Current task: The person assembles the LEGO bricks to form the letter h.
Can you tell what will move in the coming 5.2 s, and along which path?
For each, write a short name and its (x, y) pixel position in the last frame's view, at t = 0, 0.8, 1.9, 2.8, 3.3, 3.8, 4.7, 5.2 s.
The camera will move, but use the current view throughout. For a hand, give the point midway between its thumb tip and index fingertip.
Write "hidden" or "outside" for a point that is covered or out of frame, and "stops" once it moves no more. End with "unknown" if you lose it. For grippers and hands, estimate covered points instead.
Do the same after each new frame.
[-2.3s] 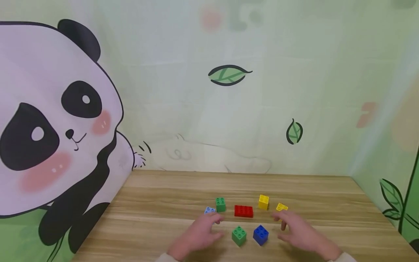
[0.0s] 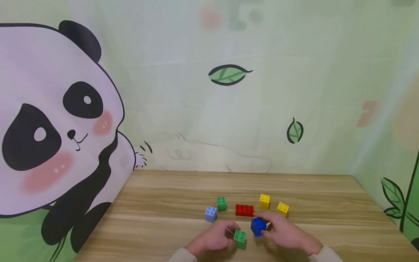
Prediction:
dark blue square brick: (258, 226) (248, 227) (242, 230) stops
right hand: (250, 217) (241, 219) (235, 221) (233, 224) stops

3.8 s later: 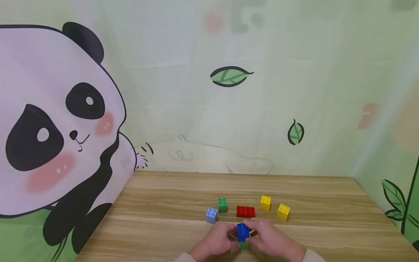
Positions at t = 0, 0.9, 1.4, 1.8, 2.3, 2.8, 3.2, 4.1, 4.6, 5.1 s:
green square brick: (244, 245) (244, 246) (245, 245) (238, 249) (209, 242) (189, 228) (186, 223) stops
dark blue square brick: (243, 232) (243, 233) (243, 233) (236, 236) (207, 229) (186, 217) (183, 212) stops
left hand: (235, 233) (235, 233) (237, 233) (231, 234) (205, 228) (187, 212) (183, 208) (197, 198) (214, 204) (215, 206)
right hand: (235, 226) (236, 224) (235, 227) (239, 228) (250, 220) (257, 211) (261, 207) (267, 204) (269, 204) (270, 203)

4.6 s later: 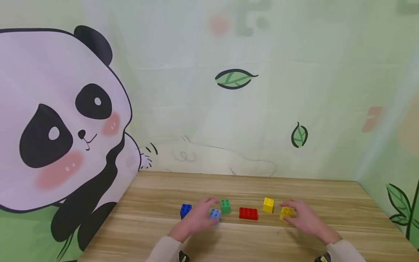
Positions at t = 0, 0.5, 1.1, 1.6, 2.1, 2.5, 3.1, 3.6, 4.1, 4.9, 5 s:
light blue square brick: (215, 215) (215, 215) (216, 216) (215, 217) (216, 219) (220, 222) (225, 227) (229, 233) (234, 236) (237, 238) (237, 238)
yellow square brick: (286, 214) (286, 214) (285, 213) (285, 214) (285, 215) (283, 217) (278, 218) (273, 222) (266, 224) (253, 231) (251, 231)
left hand: (217, 205) (218, 207) (216, 208) (213, 209) (215, 211) (218, 215) (223, 219) (228, 225) (232, 228) stops
right hand: (272, 206) (273, 205) (272, 205) (273, 205) (273, 207) (271, 208) (265, 210) (259, 214) (254, 216) (243, 221) (242, 222)

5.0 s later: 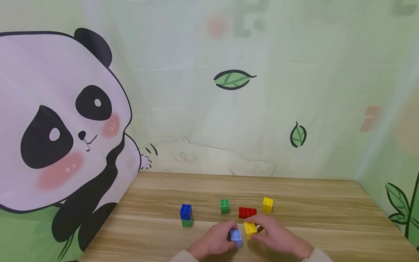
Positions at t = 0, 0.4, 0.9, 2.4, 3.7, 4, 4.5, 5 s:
yellow square brick: (250, 230) (248, 231) (244, 230) (236, 229) stops
right hand: (241, 221) (238, 222) (236, 221) (229, 222) stops

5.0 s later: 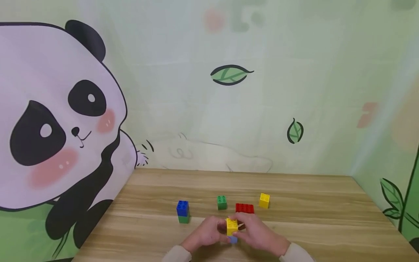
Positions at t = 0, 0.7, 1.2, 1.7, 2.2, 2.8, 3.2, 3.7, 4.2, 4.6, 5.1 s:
green square brick: (184, 219) (184, 219) (184, 219) (184, 219) (184, 219) (184, 219) (185, 220) (186, 222) (191, 228) (196, 236) (204, 243)
dark blue square brick: (183, 208) (183, 208) (183, 208) (183, 208) (183, 208) (183, 208) (183, 208) (183, 209) (187, 215) (193, 222) (202, 229)
light blue square brick: (233, 239) (230, 231) (226, 229) stops
yellow square brick: (232, 226) (228, 219) (225, 216) stops
red rectangular brick: (245, 208) (245, 208) (245, 208) (245, 208) (245, 208) (245, 208) (244, 208) (246, 210) (247, 213) (249, 214) (253, 217)
left hand: (229, 228) (227, 219) (223, 216) (208, 205) (194, 195) (186, 199) (186, 202) (187, 204) (191, 210) (196, 216) (204, 223)
right hand: (226, 220) (222, 213) (220, 209) (234, 204) (240, 202) (239, 201) (238, 202) (238, 203) (240, 206) (241, 208) (244, 211)

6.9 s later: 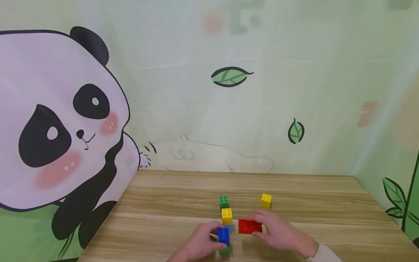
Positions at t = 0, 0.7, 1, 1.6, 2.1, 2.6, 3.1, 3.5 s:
dark blue square brick: (223, 237) (225, 239) (226, 241) (229, 246) stops
red rectangular brick: (249, 226) (241, 232) (237, 234) (235, 235) stops
right hand: (241, 220) (233, 225) (229, 227) (227, 229) (224, 229) stops

